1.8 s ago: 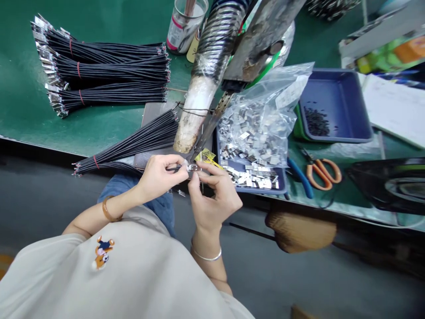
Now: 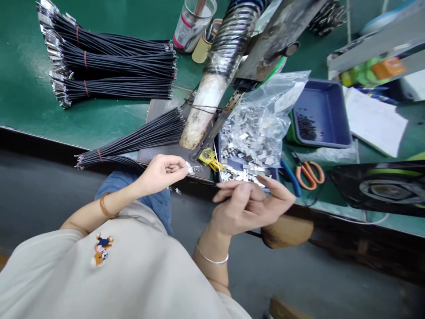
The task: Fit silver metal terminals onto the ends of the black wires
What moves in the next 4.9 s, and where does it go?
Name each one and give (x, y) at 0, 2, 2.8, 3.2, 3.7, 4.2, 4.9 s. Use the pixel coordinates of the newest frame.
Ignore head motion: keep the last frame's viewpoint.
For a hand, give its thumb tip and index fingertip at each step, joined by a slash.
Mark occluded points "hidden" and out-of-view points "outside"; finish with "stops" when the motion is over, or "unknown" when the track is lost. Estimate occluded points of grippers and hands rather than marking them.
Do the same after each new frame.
thin silver solder wire: (220, 173) (268, 182) (231, 169) (213, 163) hidden hidden hidden
black wire: (172, 167) (142, 171) hidden hidden hidden hidden hidden
black wire: hidden hidden (182, 149) (182, 172) (175, 169) (179, 176) (177, 176)
silver metal terminal: (195, 168) (184, 199) hidden hidden hidden hidden hidden
silver metal terminal: hidden hidden (252, 162) (211, 172) (193, 169) stops
left hand: (193, 173)/(185, 177) (178, 195)/(179, 200) (174, 153)/(175, 156) (187, 175)/(189, 176) (188, 175)/(187, 176) (186, 173)/(186, 179) (189, 175)/(191, 178)
right hand: (237, 182)/(240, 179) (234, 174)/(235, 177) (251, 162)/(260, 170) (215, 176)/(216, 181) (194, 173)/(193, 175) (196, 176)/(190, 175) (194, 175)/(195, 178)

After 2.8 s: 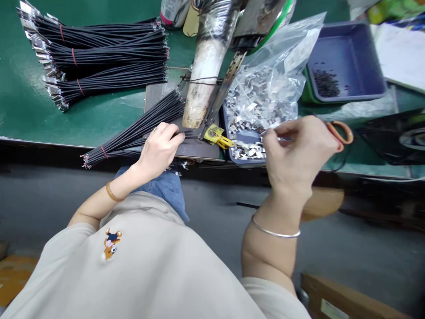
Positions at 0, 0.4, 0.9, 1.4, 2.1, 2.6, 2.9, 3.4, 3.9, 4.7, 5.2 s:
thin silver solder wire: (240, 144) (219, 141) hidden hidden hidden hidden (209, 141) (210, 139) (210, 136) hidden hidden
black wire: (185, 133) (188, 156) (180, 155) (185, 161) (184, 162) (177, 154) (178, 149) (178, 151) (178, 150) (182, 145) (182, 145)
silver metal terminal: (263, 134) (219, 151) (199, 151) (198, 152) (199, 154) (197, 151) (199, 150) (202, 148) (203, 146) (201, 142) (199, 142)
left hand: (177, 138)/(179, 142) (194, 158)/(196, 159) (195, 158)/(194, 160) (193, 156)/(193, 163) (196, 158)/(199, 161) (196, 156)/(196, 159) (203, 156)/(195, 157) (204, 155)/(195, 156) (202, 151)/(198, 155) (196, 147)/(197, 149) (197, 146)/(198, 148)
right hand: (262, 134)/(273, 141) (223, 153)/(225, 159) (201, 155)/(200, 157) (204, 158)/(197, 158) (201, 158)/(202, 160) (208, 153)/(206, 157) (207, 160)/(207, 159) (211, 155)/(213, 161) (208, 157)/(210, 159) (204, 152)/(202, 155) (203, 152)/(203, 156)

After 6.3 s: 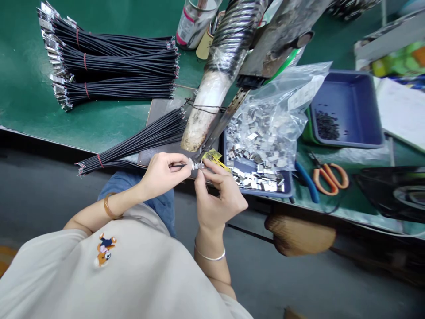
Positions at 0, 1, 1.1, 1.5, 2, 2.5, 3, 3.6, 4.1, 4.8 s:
thin silver solder wire: hidden hidden hidden hidden hidden (198, 162) (206, 168) (215, 175) (210, 158) (211, 155)
black wire: (177, 165) (179, 164) (179, 164) (178, 168) (178, 164) (177, 169) (171, 173) (172, 170) (176, 164) (176, 163)
left hand: (192, 168)/(192, 173) (194, 168)/(196, 170) (192, 168)/(196, 169) (192, 174)/(190, 178) (192, 168)/(191, 174) (194, 176)/(192, 181) (189, 181)/(191, 182) (196, 180)/(189, 181) (195, 169)/(189, 174) (194, 170)/(188, 174)
right hand: (198, 171)/(198, 176) (196, 169)/(198, 171) (196, 169)/(197, 172) (198, 176)/(197, 178) (199, 170)/(197, 173) (197, 179)/(197, 181) (215, 180)/(216, 180) (229, 186)/(229, 186) (198, 172)/(198, 176) (198, 176)/(197, 182)

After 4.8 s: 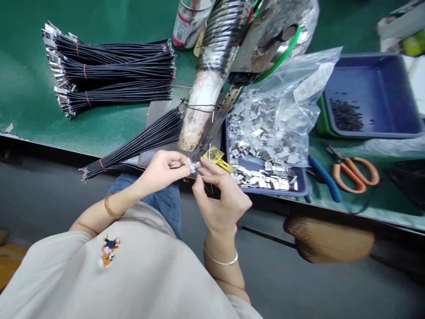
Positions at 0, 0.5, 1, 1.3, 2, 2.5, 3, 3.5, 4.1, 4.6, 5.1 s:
thin silver solder wire: (210, 154) (211, 153) (264, 159) hidden hidden hidden (208, 157) (207, 158) (205, 159) (209, 160) (211, 157)
black wire: (175, 164) (175, 165) (165, 176) hidden hidden hidden hidden hidden hidden hidden hidden
black wire: hidden hidden hidden hidden (181, 159) (186, 164) (183, 176) (180, 178) (172, 170) (174, 167) (176, 161)
silver metal terminal: (196, 166) (195, 167) (182, 177) hidden hidden hidden hidden hidden hidden hidden hidden
silver metal terminal: hidden hidden hidden hidden hidden (245, 174) (199, 173) (195, 172) (192, 173) (194, 167) (195, 162)
left hand: (193, 170)/(188, 175) (192, 170)/(188, 175) (181, 178)/(183, 178) (165, 136)/(169, 131) (172, 157)/(171, 161) (176, 167)/(177, 171) (192, 177)/(194, 181) (191, 179)/(191, 185) (195, 179)/(191, 181) (191, 172)/(192, 175) (190, 165)/(194, 168)
right hand: (198, 176)/(197, 182) (197, 177)/(197, 184) (247, 190)/(248, 196) (258, 152)/(264, 165) (247, 162)/(249, 168) (250, 168)/(256, 177) (202, 177)/(200, 178) (199, 179)/(197, 179) (208, 181)/(205, 177) (198, 178)/(198, 181) (199, 175)/(195, 182)

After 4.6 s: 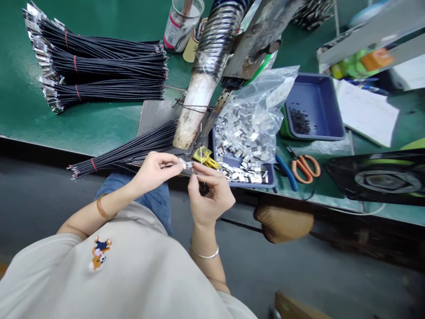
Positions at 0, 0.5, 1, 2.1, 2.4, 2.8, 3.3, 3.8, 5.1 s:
thin silver solder wire: (201, 158) (203, 155) (202, 157) (201, 156) (199, 161) (205, 159) (207, 169) (202, 155) hidden
black wire: (169, 165) (171, 160) (171, 161) (172, 166) (172, 169) (166, 171) (165, 169) (169, 163) (164, 174)
silver metal terminal: (188, 165) (188, 160) (191, 162) (190, 165) (194, 173) (191, 171) (189, 173) (187, 163) (182, 174)
left hand: (186, 169)/(186, 172) (184, 162)/(187, 165) (184, 165)/(186, 168) (185, 168)/(187, 171) (190, 175)/(186, 179) (186, 175)/(181, 184) (187, 175)/(181, 179) (186, 164)/(182, 168) (181, 174)/(180, 176)
right hand: (191, 175)/(192, 178) (192, 172)/(189, 178) (193, 173)/(191, 174) (191, 171)/(191, 175) (195, 176)/(195, 180) (196, 173)/(196, 173) (222, 180)/(222, 178) (190, 170)/(191, 172) (252, 170)/(261, 172)

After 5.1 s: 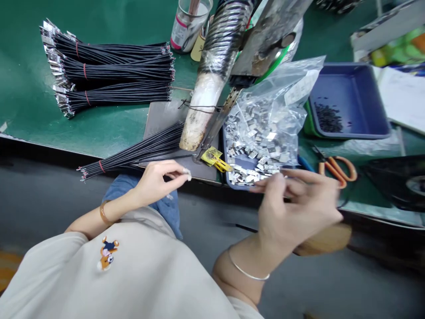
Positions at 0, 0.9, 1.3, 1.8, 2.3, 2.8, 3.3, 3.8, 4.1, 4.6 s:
thin silver solder wire: hidden hidden hidden (206, 158) (208, 156) (207, 157) (212, 158) (211, 161) (212, 152) (213, 153)
black wire: hidden (177, 177) (172, 169) (175, 170) (179, 173) (174, 169) (176, 167) (177, 166) stops
silver metal terminal: hidden hidden (256, 159) (196, 171) (196, 170) (193, 172) (196, 168) (198, 168) (197, 163) (199, 163)
left hand: (188, 176)/(187, 178) (192, 178)/(188, 183) (194, 173)/(189, 172) (200, 178)/(189, 176) (192, 176)/(191, 179) (200, 178)/(191, 179) (197, 174)/(192, 177) (193, 172)/(192, 176) (192, 166)/(192, 170) (193, 166)/(191, 170)
right hand: (268, 173)/(279, 175) (242, 160)/(259, 165) (254, 163)/(259, 168) (202, 173)/(203, 178) (200, 176)/(196, 175) (210, 177)/(205, 175) (209, 180)/(208, 179) (198, 182)/(198, 183) (199, 171)/(197, 173) (199, 168)/(198, 173)

